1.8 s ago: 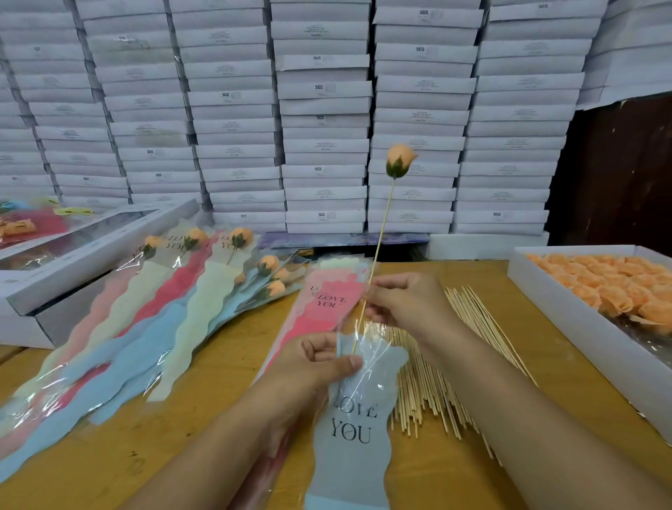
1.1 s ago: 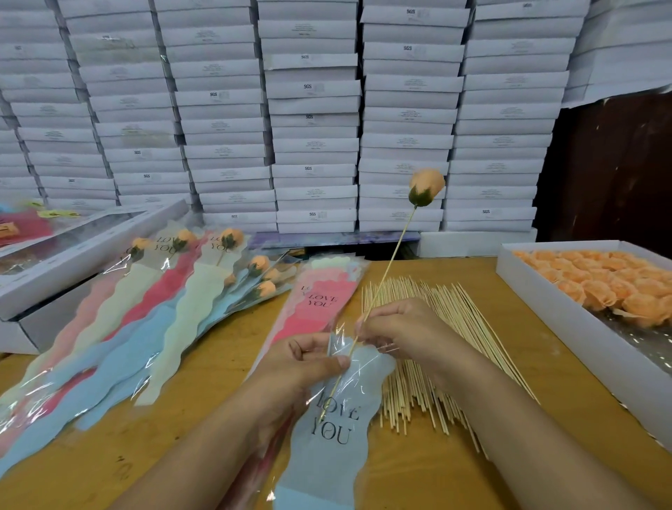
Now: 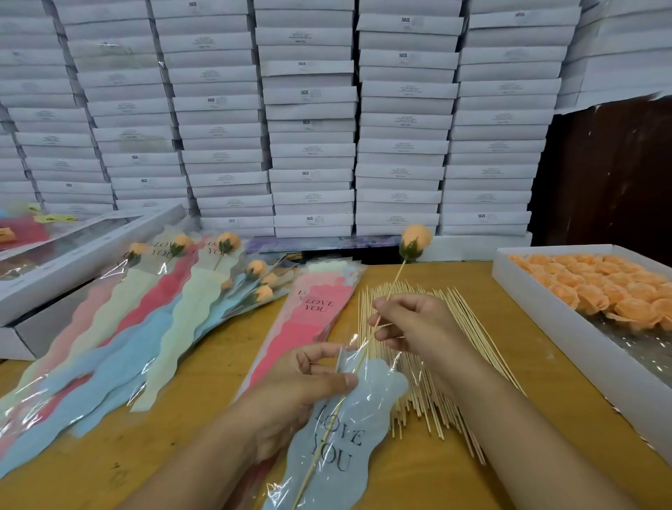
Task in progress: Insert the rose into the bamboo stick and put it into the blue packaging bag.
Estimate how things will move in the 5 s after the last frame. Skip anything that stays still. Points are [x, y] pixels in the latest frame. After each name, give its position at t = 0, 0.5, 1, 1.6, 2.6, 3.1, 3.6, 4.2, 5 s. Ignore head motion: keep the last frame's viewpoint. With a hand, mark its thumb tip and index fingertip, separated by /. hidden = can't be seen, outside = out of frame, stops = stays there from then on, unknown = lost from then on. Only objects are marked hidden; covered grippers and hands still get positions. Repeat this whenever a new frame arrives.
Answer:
orange rose on bamboo stick: [414, 243] [396, 260] [382, 281] [374, 290] [345, 336] [340, 348] [341, 364] [311, 409] [314, 361]
blue packaging bag: [330, 454] [330, 454] [329, 450] [330, 445] [318, 441] [309, 448] [307, 449] [292, 453] [324, 436]
left hand: [357, 385]/[360, 355] [355, 376]/[348, 353] [351, 370]/[357, 353] [352, 371]/[356, 349] [346, 362]/[348, 344] [335, 350]/[344, 348] [334, 351]/[343, 348] [319, 338]/[345, 345] [282, 304]/[300, 291]
right hand: [374, 301]/[368, 314] [368, 305]/[362, 311] [358, 317]/[356, 327] [358, 315]/[355, 322] [350, 329]/[348, 324] [346, 341]/[344, 329] [345, 351]/[340, 333] [327, 329]/[313, 336] [307, 369]/[306, 351]

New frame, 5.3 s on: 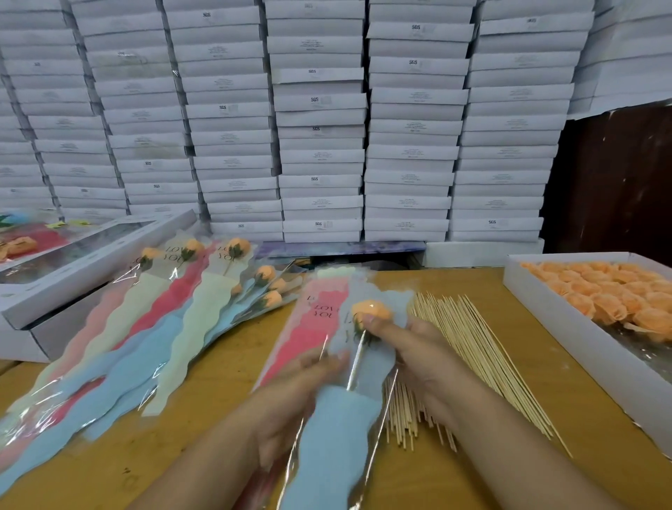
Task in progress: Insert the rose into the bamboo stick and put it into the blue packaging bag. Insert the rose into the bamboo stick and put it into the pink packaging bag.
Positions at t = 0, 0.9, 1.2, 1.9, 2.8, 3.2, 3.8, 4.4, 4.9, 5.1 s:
orange rose on bamboo stick: [370, 318] [424, 260] [423, 247] [228, 200] [181, 245] stops
blue packaging bag: [341, 421] [374, 363] [380, 354] [228, 272] [173, 316] stops
left hand: [356, 357]/[365, 352] [380, 405]/[382, 407] [371, 382]/[381, 395] [225, 301]/[238, 315] [317, 360]/[322, 324] [327, 381]/[328, 343] unknown
right hand: [358, 318]/[357, 317] [387, 317]/[384, 315] [385, 326]/[377, 322] [401, 305]/[392, 305] [398, 306]/[389, 305] [404, 315]/[394, 298] unknown

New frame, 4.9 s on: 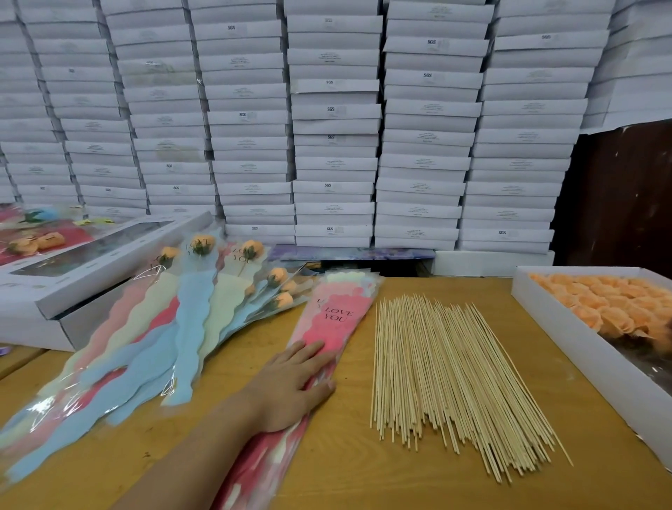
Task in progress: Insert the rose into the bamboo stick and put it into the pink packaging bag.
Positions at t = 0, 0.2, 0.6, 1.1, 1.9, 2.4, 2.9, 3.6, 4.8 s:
orange rose head: hidden hidden [492, 287] [341, 355] [318, 340] [305, 325] [260, 311] [256, 312] [263, 314]
bamboo stick: hidden hidden hidden hidden hidden [427, 331] [393, 343] [389, 359] [386, 364]

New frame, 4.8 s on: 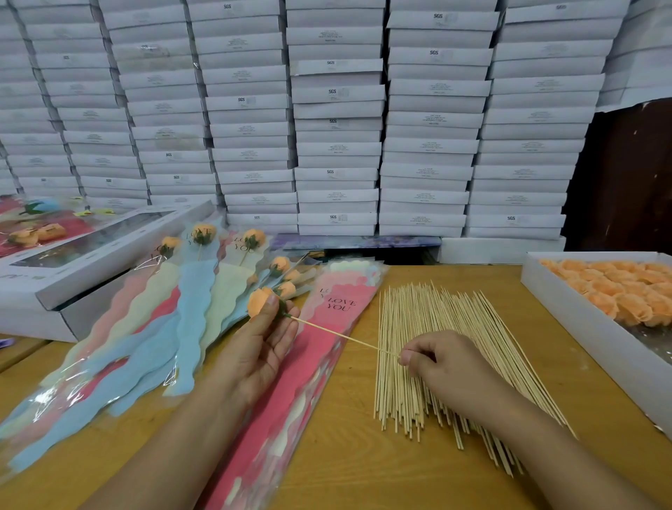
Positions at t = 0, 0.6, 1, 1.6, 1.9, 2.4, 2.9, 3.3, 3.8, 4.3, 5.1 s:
orange rose head: [264, 303] [266, 304] [266, 303] [296, 243] [313, 218] [341, 196] [346, 189] [388, 203] [385, 225] [347, 217] [369, 205]
bamboo stick: [391, 353] [393, 349] [392, 353] [395, 330] [402, 317] [417, 305] [421, 304] [420, 342] [412, 358] [396, 358] [404, 350]
pink packaging bag: [292, 375] [292, 375] [292, 375] [292, 375] [292, 375] [292, 380] [292, 386] [350, 398] [382, 424] [357, 431] [382, 435]
left hand: [279, 300]/[288, 300] [280, 301]/[290, 301] [280, 300]/[289, 300] [303, 318]/[287, 307] [316, 347]/[294, 318] [312, 346]/[286, 319] [304, 341]/[299, 352] [338, 351]/[343, 357] [373, 396]/[386, 388] [356, 355]/[365, 358] [359, 362]/[367, 368]
right hand: [399, 351]/[398, 371] [398, 346]/[401, 368] [399, 348]/[392, 366] [404, 330]/[389, 341] [413, 320]/[398, 329] [422, 316]/[406, 316] [424, 312]/[409, 312] [409, 327]/[399, 326] [398, 345]/[388, 344] [382, 354]/[369, 349] [391, 339]/[376, 342]

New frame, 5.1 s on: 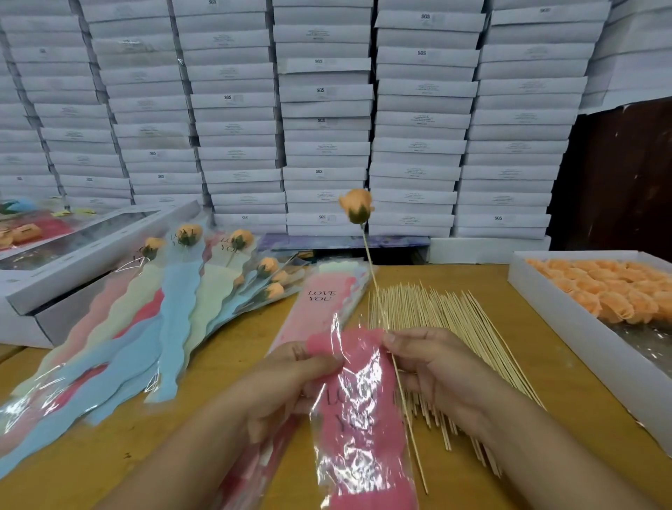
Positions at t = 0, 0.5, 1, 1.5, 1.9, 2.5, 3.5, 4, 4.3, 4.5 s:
orange rose head: [356, 205] [333, 219] [369, 191] [412, 89] [401, 100] [348, 162] [393, 190] [393, 192] [418, 215] [429, 225]
bamboo stick: [392, 352] [381, 367] [395, 335] [394, 234] [388, 238] [355, 304] [362, 322] [354, 336] [363, 354] [370, 364]
pink packaging bag: [363, 447] [329, 451] [329, 459] [327, 458] [324, 458] [328, 453] [330, 461] [331, 455] [331, 465] [331, 470]
left hand: [347, 365]/[355, 371] [336, 352]/[336, 356] [356, 373]/[339, 349] [356, 377]/[346, 351] [355, 374]/[348, 352] [337, 349]/[339, 345] [362, 389]/[355, 357] [356, 380]/[351, 349] [368, 395]/[362, 358] [367, 404]/[367, 370]
right hand: [379, 341]/[364, 344] [365, 357]/[355, 360] [384, 321]/[378, 319] [382, 230]/[382, 231] [377, 240]/[375, 240] [345, 301]/[342, 299] [357, 307]/[349, 316] [348, 325]/[343, 328] [375, 303]/[389, 270] [400, 288]/[413, 249]

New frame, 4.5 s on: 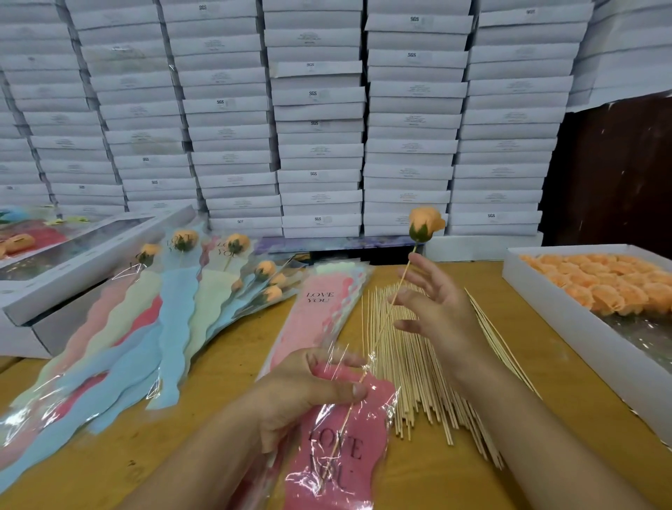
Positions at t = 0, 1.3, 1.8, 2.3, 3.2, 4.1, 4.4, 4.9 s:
orange rose head: [424, 224] [361, 290] [360, 299] [356, 337] [347, 351] [326, 421] [323, 399] [327, 370]
bamboo stick: [371, 363] [340, 415] [339, 421] [333, 452] [322, 451] [298, 492] [308, 480] [336, 464]
pink packaging bag: [336, 468] [326, 457] [325, 458] [321, 462] [316, 457] [301, 467] [305, 459] [326, 449]
left hand: [369, 402]/[368, 368] [359, 381]/[355, 353] [362, 388]/[354, 356] [359, 391]/[358, 360] [354, 356]/[356, 351] [341, 343]/[349, 357] [326, 333]/[331, 334] [315, 322]/[319, 325]
right hand: [398, 287]/[409, 249] [367, 307]/[348, 309] [391, 289]/[382, 264] [358, 325]/[350, 306] [352, 324]/[339, 316] [332, 367]/[320, 331] [352, 321]/[356, 295] [319, 387]/[316, 371]

